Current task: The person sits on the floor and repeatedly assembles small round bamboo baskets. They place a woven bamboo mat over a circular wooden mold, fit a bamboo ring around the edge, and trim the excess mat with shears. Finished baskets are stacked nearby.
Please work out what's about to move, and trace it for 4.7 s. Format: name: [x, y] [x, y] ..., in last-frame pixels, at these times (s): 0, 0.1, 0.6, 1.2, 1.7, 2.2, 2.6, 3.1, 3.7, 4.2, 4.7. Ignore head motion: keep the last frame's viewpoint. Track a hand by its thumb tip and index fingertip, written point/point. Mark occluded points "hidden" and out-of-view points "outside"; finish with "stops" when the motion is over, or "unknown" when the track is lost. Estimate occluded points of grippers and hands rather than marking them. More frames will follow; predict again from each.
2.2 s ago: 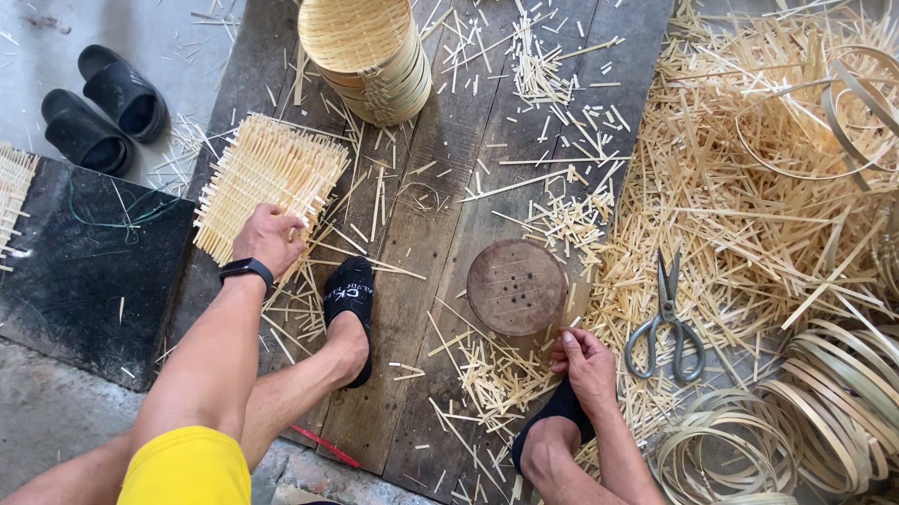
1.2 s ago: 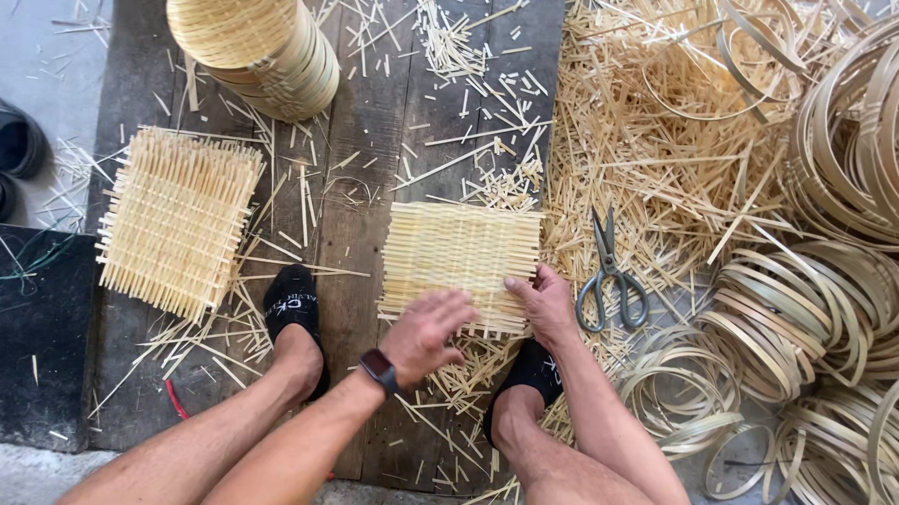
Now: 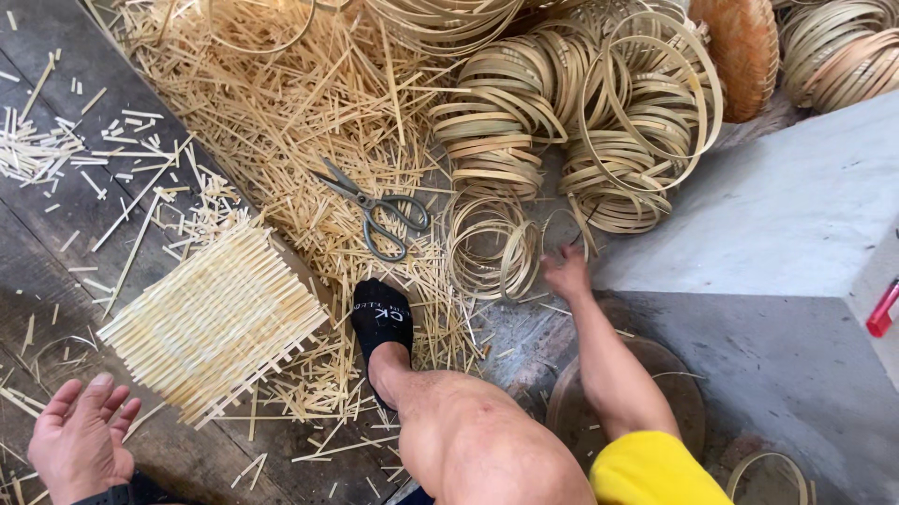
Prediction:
woven bamboo mat: [214, 323] [214, 323] [214, 323] [214, 323] [214, 323] [214, 323] [214, 323] [214, 323] [214, 323] [214, 323] [221, 345]
thin bamboo ring: [565, 237] [567, 245] [295, 288] outside outside outside [123, 435] [235, 349] [231, 338] [237, 339] [218, 348]
left hand: [103, 387]/[76, 388] [102, 383]/[74, 385] [223, 308]/[249, 276] [3, 424]/[120, 482] [4, 429]/[129, 433] [7, 424]/[25, 448] [13, 410]/[48, 414] [198, 368]/[187, 363] [194, 361]/[185, 358] [200, 364]/[190, 362] [182, 329]/[179, 325]
right hand: [543, 255]/[557, 246] [538, 260]/[548, 255] [324, 387]/[318, 355] [119, 490]/[90, 497] [97, 451]/[82, 409] [160, 335]/[195, 373] [209, 327]/[213, 322] [284, 303]/[285, 293] [280, 291]/[280, 288] [286, 295]/[287, 287] [276, 351]/[218, 305]

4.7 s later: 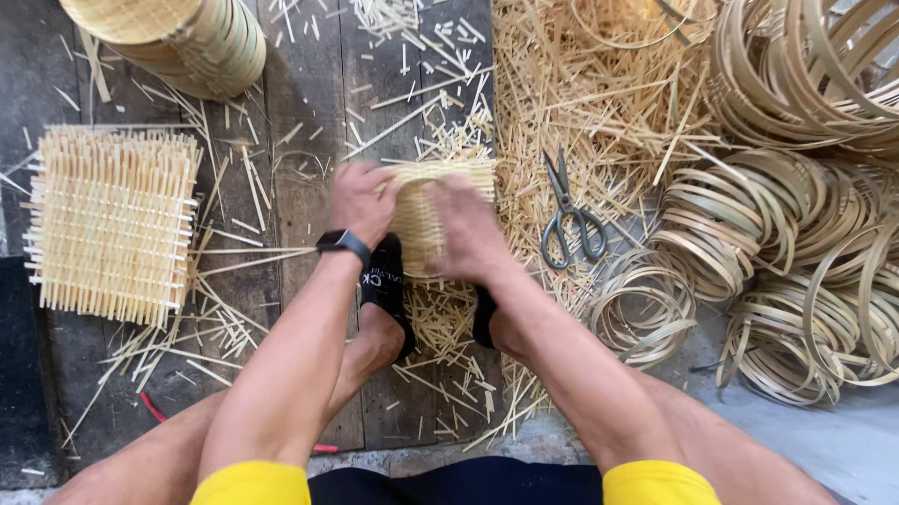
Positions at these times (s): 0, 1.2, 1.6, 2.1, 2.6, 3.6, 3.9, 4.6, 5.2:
woven bamboo mat: [419, 219] [424, 230] [446, 203] [467, 238] [445, 189] [444, 185] [436, 185] [425, 192] [429, 184]
thin bamboo ring: [421, 220] [423, 233] [443, 200] [465, 237] [441, 191] [440, 190] [433, 190] [419, 197] [426, 189]
round wooden mold: hidden hidden hidden [423, 237] [443, 231] [450, 225] [442, 226] [458, 221] [455, 224]
metal shears: [567, 210] [567, 210] [567, 210] [555, 214] [542, 241] [516, 218] [506, 219] [501, 209] [511, 219]
left hand: [394, 183]/[392, 177] [419, 173]/[419, 179] [437, 212]/[433, 197] [449, 254]/[392, 211] [450, 256]/[442, 191] [474, 253]/[439, 186] [461, 262]/[451, 192] [467, 254]/[456, 190] [449, 260]/[477, 212]
right hand: [448, 254]/[440, 186] [438, 172]/[435, 195] [658, 207]/[680, 206] [549, 256]/[577, 233] [542, 258]/[563, 245] [533, 233]/[551, 221] [531, 226]/[543, 223] [525, 223]/[538, 216] [534, 228]/[548, 217]

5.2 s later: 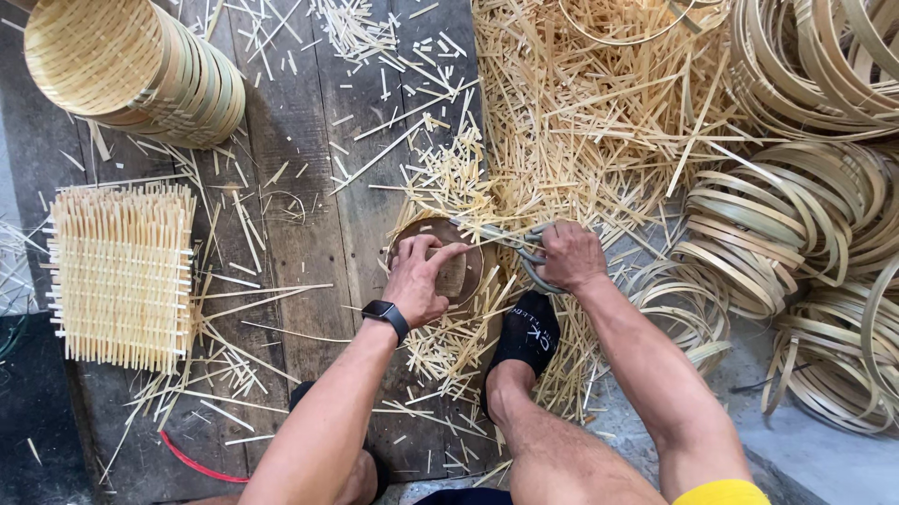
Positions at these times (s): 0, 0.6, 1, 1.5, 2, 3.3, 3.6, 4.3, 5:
woven bamboo mat: [407, 227] [414, 225] [409, 228] [417, 230] [451, 228] [462, 241] [460, 222] [457, 239] [412, 256]
thin bamboo ring: [407, 230] [414, 228] [409, 231] [417, 233] [451, 228] [462, 239] [460, 220] [457, 239] [412, 256]
round wooden mold: [441, 262] [444, 261] [440, 259] [445, 265] [441, 273] [456, 285] [453, 266] [470, 262] [505, 302]
metal shears: [513, 241] [499, 238] [501, 236] [503, 237] [583, 223] stops
left hand: [438, 300]/[462, 250] [458, 294]/[429, 224] [459, 289]/[449, 227] [459, 306]/[476, 257] [429, 226]/[420, 220] [419, 269]/[409, 265] [431, 293]/[437, 290] [442, 252]/[437, 236] [387, 231]/[366, 218]
right hand: [537, 250]/[552, 237] [521, 253]/[538, 231] [527, 254]/[545, 236] [528, 255]/[547, 236] [569, 264]/[617, 235] [498, 277]/[500, 280] [490, 286]/[488, 290] [451, 285]/[482, 251] [537, 312]/[511, 289]

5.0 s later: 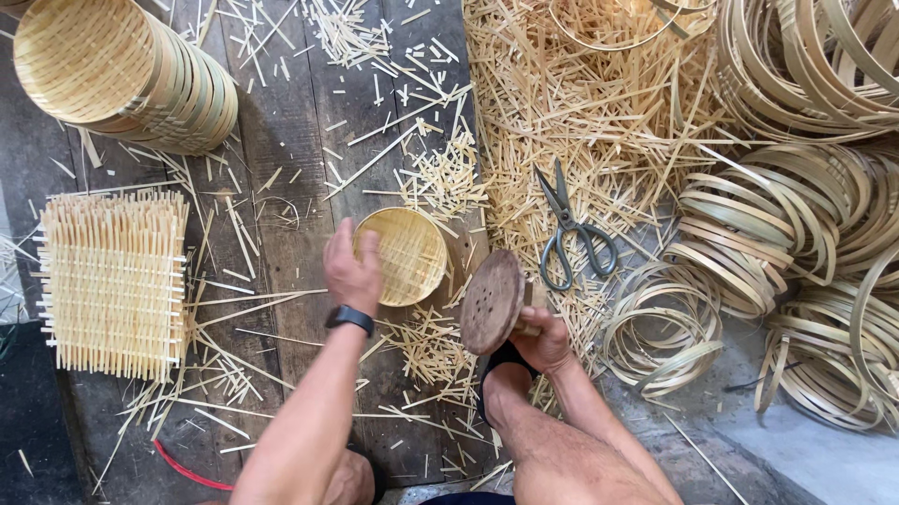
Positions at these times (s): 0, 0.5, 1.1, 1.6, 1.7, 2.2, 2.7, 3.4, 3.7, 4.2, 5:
woven bamboo mat: [400, 257] [351, 178] outside [9, 29] outside stops
thin bamboo ring: [400, 257] [351, 178] outside [9, 29] outside stops
round wooden mold: [494, 302] [481, 298] [484, 292] [486, 292] [481, 294] [414, 265] [417, 253] hidden hidden hidden hidden
woven bamboo mat: [112, 283] [112, 283] [112, 283] [112, 283] [112, 283] [112, 283] [95, 271] [391, 256] [402, 250] [389, 226] [398, 220]
left hand: [375, 232]/[354, 220] [347, 240]/[358, 224] [58, 100]/[76, 90] [85, 103]/[81, 79] [128, 104]/[84, 68] [360, 260]/[353, 244] [139, 302]/[118, 296] [408, 344]/[401, 314] [346, 266]/[340, 257] [351, 251]/[334, 230] [327, 245]/[297, 227]
right hand: [526, 311]/[501, 289] [512, 310]/[488, 296] [516, 303]/[487, 295] [514, 302]/[487, 294] [512, 300]/[483, 290] [448, 279]/[445, 278] [475, 298]/[466, 296] [452, 260]/[459, 249] [460, 259]/[463, 246] [591, 258]/[600, 249] [666, 353]/[667, 348]

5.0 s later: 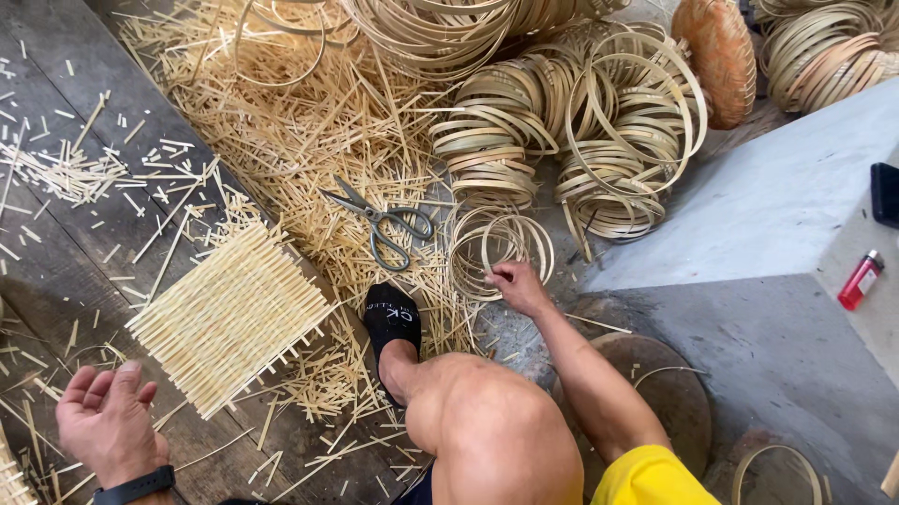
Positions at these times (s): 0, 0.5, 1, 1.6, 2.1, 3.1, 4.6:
thin bamboo ring: [517, 252] [550, 234] [238, 433] [246, 487] [180, 468] hidden hidden
thin bamboo ring: hidden hidden hidden hidden hidden [506, 257] outside
left hand: [133, 370]/[96, 374] [142, 364]/[107, 361] [131, 380]/[169, 365] [38, 408]/[138, 459] outside/[60, 412] [131, 367]/[142, 358] [18, 429]/[115, 496]
right hand: [486, 279]/[487, 276] [500, 260]/[514, 266] [197, 440]/[127, 401] [146, 460]/[100, 462] [173, 414]/[156, 402] [508, 278]/[515, 273] [117, 491]/[123, 473]

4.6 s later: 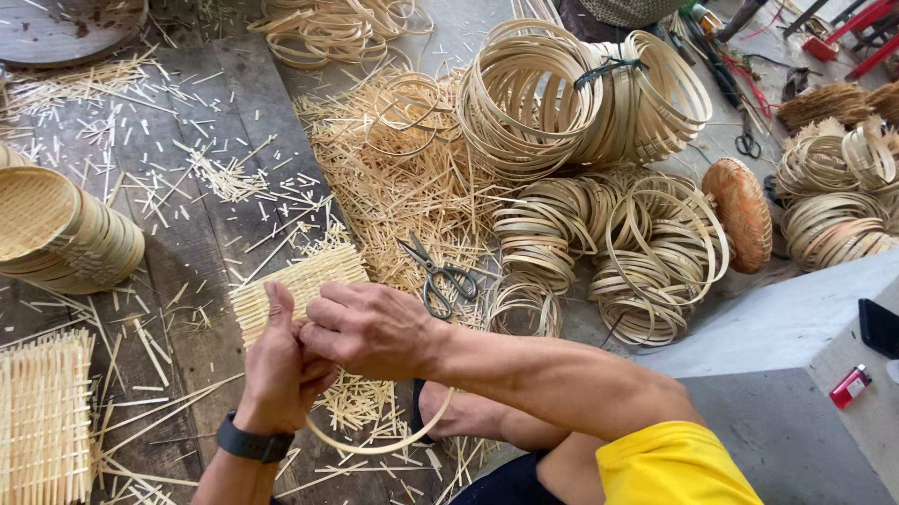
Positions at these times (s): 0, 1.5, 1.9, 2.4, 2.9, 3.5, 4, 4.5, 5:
woven bamboo mat: [298, 288] [298, 288] [298, 288] [298, 288] [298, 288] [298, 288] [298, 288] [321, 277] [313, 303]
thin bamboo ring: [379, 400] [301, 334] [285, 313] [319, 321] [318, 320] [321, 320] [320, 323] [330, 302] [324, 319]
left hand: [270, 285]/[300, 346] [218, 298]/[237, 315] [210, 311]/[223, 323] [277, 338]/[271, 333] [277, 336]/[270, 336] [281, 336]/[271, 334] [278, 330]/[271, 334] [307, 277]/[309, 277] [301, 278]/[303, 279]
right hand: [311, 338]/[318, 328] [346, 261]/[337, 287] [334, 270]/[327, 284] [355, 298]/[352, 288] [356, 297]/[356, 293] [357, 298]/[357, 292] [351, 300]/[354, 292] [311, 342]/[296, 292] [316, 276]/[330, 295]

